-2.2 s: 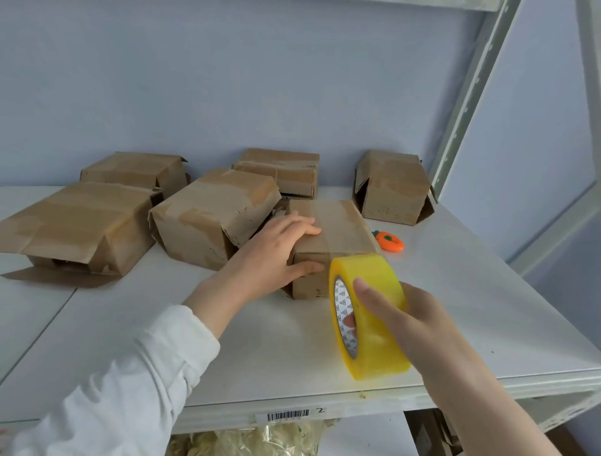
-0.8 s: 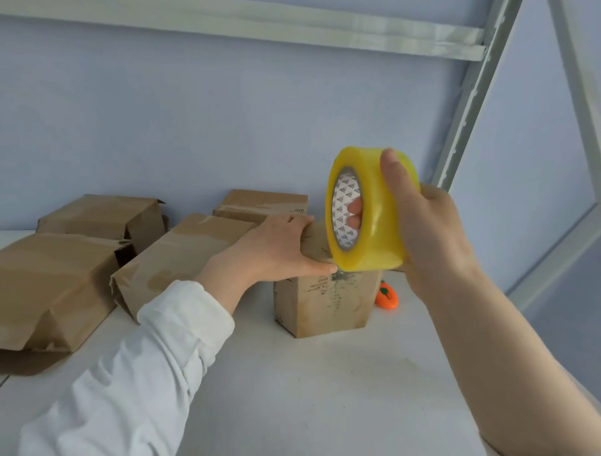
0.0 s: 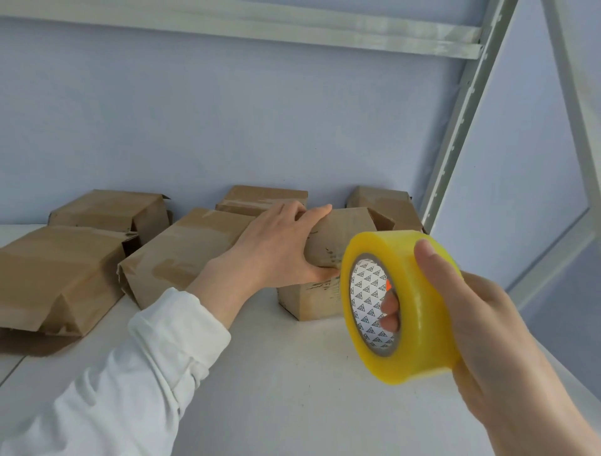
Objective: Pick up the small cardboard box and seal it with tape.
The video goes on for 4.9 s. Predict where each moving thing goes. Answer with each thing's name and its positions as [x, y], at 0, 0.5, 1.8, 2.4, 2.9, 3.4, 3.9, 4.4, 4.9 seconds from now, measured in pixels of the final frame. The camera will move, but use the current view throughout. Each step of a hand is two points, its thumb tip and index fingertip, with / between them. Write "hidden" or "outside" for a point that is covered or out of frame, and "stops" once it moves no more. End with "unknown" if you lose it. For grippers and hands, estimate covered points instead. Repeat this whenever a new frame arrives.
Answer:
small cardboard box: [329, 259] [323, 259] [330, 273] [314, 273] [322, 265] [314, 265] stops
yellow roll of packing tape: [402, 307] [424, 266] [345, 351] [341, 365] [317, 380] [315, 382] [316, 380] [319, 387] [321, 388]
orange carrot-shaped cutter: [388, 286] [388, 286] [388, 286] [388, 286] [388, 286] [388, 286] [396, 311] [370, 274] [353, 274]
left hand: [343, 271]/[334, 196] [337, 275]/[335, 194] [316, 280]/[322, 304] [356, 304]/[339, 302] [336, 298]/[329, 312] [333, 303]/[331, 312] [331, 302]/[331, 308] [333, 306]/[332, 312] [330, 309]/[332, 318]
right hand: [422, 250]/[379, 293] [479, 231]/[410, 252] [337, 341]/[320, 334] [338, 284]/[328, 260] [335, 265]/[327, 250] [383, 286]/[379, 268] [386, 311]/[373, 280] [360, 252]/[347, 254] [335, 273]/[334, 250]

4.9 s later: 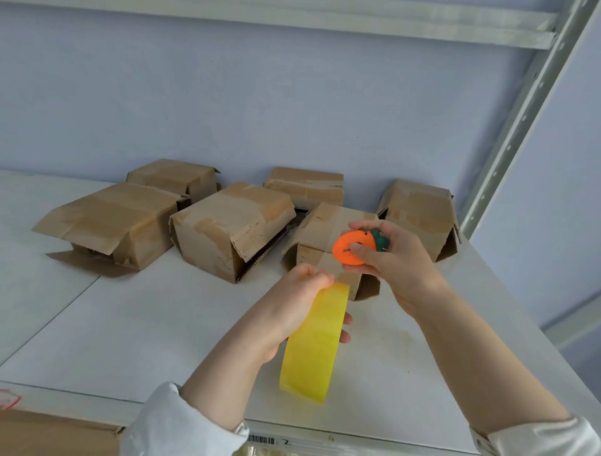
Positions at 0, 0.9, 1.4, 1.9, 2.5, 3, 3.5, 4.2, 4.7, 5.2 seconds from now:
yellow roll of packing tape: [315, 340] [315, 341] [315, 340] [316, 335] [316, 327] stops
orange carrot-shaped cutter: [358, 246] [352, 250] [345, 261] [352, 243] [358, 239] [344, 255] [352, 251] [359, 254] [366, 251] [354, 259]
left hand: [334, 276]/[335, 285] [333, 275]/[335, 284] [332, 274]/[334, 286] [335, 269]/[337, 281] [333, 262]/[340, 286] [332, 262]/[347, 284] [331, 263]/[343, 284] stops
right hand: [346, 247]/[348, 226] [330, 252]/[337, 237] [326, 269]/[325, 256] [336, 245]/[341, 233] [337, 240]/[340, 225] [324, 262]/[323, 252] [334, 258]/[331, 246] [340, 261]/[337, 250] [346, 254]/[344, 243] [337, 264]/[334, 251]

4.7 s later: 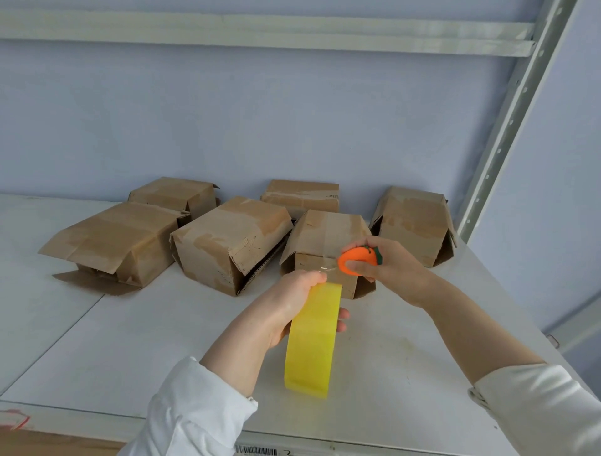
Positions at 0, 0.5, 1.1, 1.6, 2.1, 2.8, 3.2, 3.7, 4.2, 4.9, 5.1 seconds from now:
yellow roll of packing tape: [313, 339] [312, 338] [313, 338] [311, 339] [312, 341] [301, 354] [280, 347] [165, 319] [162, 307] [186, 299] [191, 304]
orange carrot-shaped cutter: [358, 260] [347, 268] [350, 272] [360, 280] [351, 247] [362, 231] [311, 262] [197, 248] [186, 248] [216, 245] [225, 246]
left hand: [327, 273]/[335, 290] [327, 276]/[337, 290] [327, 274]/[342, 294] [326, 276]/[336, 293] [328, 277]/[337, 291] [317, 292]/[327, 292] [297, 295]/[309, 284] [193, 264]/[208, 261] [192, 255]/[179, 230] [218, 239]/[232, 220] [239, 235]/[248, 212]
right hand: [341, 263]/[339, 252] [333, 273]/[330, 261] [339, 275]/[334, 263] [348, 287]/[343, 277] [339, 244]/[335, 237] [349, 229]/[344, 222] [317, 223]/[291, 251] [194, 244]/[211, 242] [193, 234]/[213, 244] [320, 234]/[320, 227] [326, 254]/[331, 237]

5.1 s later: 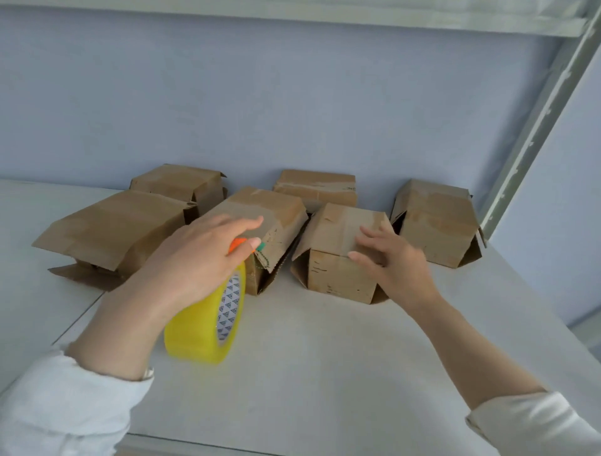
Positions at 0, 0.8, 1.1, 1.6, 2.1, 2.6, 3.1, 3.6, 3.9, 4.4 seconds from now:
small cardboard box: [342, 252] [346, 252] [370, 259] [360, 275] [356, 276] [307, 265] stops
yellow roll of packing tape: [207, 312] [208, 297] [208, 297] [208, 297] [208, 297] [189, 328] [170, 336] [227, 335] [239, 338] [235, 343]
orange carrot-shaped cutter: [244, 245] [241, 245] [241, 245] [241, 245] [241, 245] [224, 265] [209, 258] [250, 243] [254, 246] [407, 243]
left hand: [259, 232]/[267, 205] [331, 259]/[326, 214] [358, 266]/[342, 209] [355, 292]/[368, 251] [241, 229]/[232, 208] [218, 274]/[224, 261] [218, 278]/[211, 274] [242, 265]/[225, 291] [260, 270]/[247, 271] [243, 260]/[253, 275]
right hand: [349, 253]/[354, 234] [338, 274]/[351, 245] [382, 279]/[393, 262] [366, 282]/[360, 246] [353, 264]/[351, 245] [245, 226]/[258, 209] [208, 276]/[209, 241] [238, 258]/[256, 239] [252, 253]/[250, 231] [391, 239]/[412, 223]

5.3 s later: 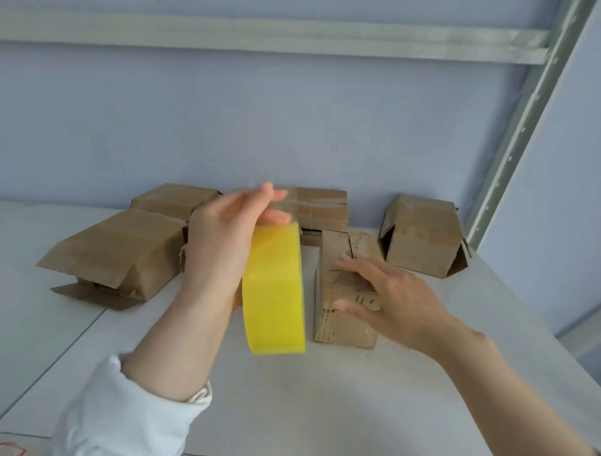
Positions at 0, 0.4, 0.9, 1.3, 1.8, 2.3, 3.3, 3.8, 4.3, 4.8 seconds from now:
small cardboard box: [347, 288] [362, 289] [322, 264] [347, 285] [345, 285] [346, 291] [343, 291] [345, 285] [342, 277] [333, 255]
yellow roll of packing tape: [273, 288] [353, 237] [366, 226] [371, 207] [342, 204] [342, 209] [368, 247] [382, 320] [371, 211] [340, 177]
left hand: [269, 177]/[290, 192] [360, 146]/[370, 160] [348, 201]/[350, 211] [348, 204]/[344, 223] [331, 215]/[332, 231] [339, 228]/[324, 236] [344, 227]/[334, 238] [354, 265]/[368, 242] [349, 240]/[356, 225] [354, 285]/[320, 175]
right hand: [334, 306]/[332, 253] [340, 292]/[335, 256] [324, 260]/[355, 234] [363, 215]/[379, 200] [350, 219]/[382, 192] [361, 214]/[387, 183] [380, 221]/[398, 192] [389, 304]/[400, 264] [388, 150]/[371, 168] [347, 128]/[328, 157]

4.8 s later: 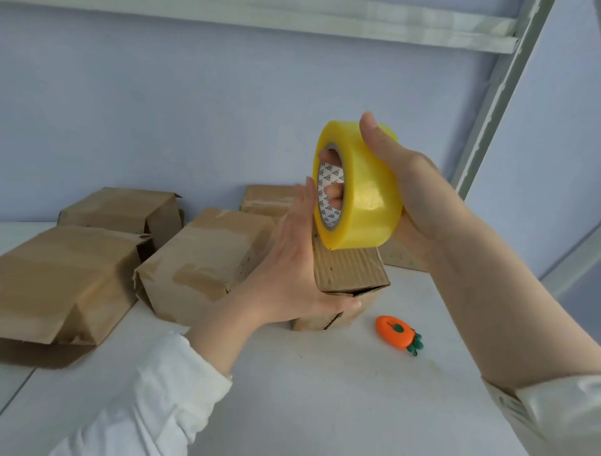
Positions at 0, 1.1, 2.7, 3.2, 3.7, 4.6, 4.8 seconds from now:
small cardboard box: [338, 273] [320, 265] [351, 306] [348, 309] [350, 302] [351, 277] [351, 275]
yellow roll of packing tape: [357, 185] [375, 322] [356, 219] [406, 262] [441, 399] [371, 370] [367, 362]
left hand: [363, 304]/[313, 178] [341, 269]/[324, 205] [314, 230]/[332, 241] [311, 230]/[330, 237] [314, 227]/[323, 232] [349, 246]/[343, 228] [342, 232]/[331, 226]
right hand: [356, 121]/[325, 156] [383, 297]/[357, 318] [352, 218]/[340, 228] [406, 195]/[398, 257] [435, 333]/[414, 374] [357, 300]/[340, 339] [360, 295]/[336, 329]

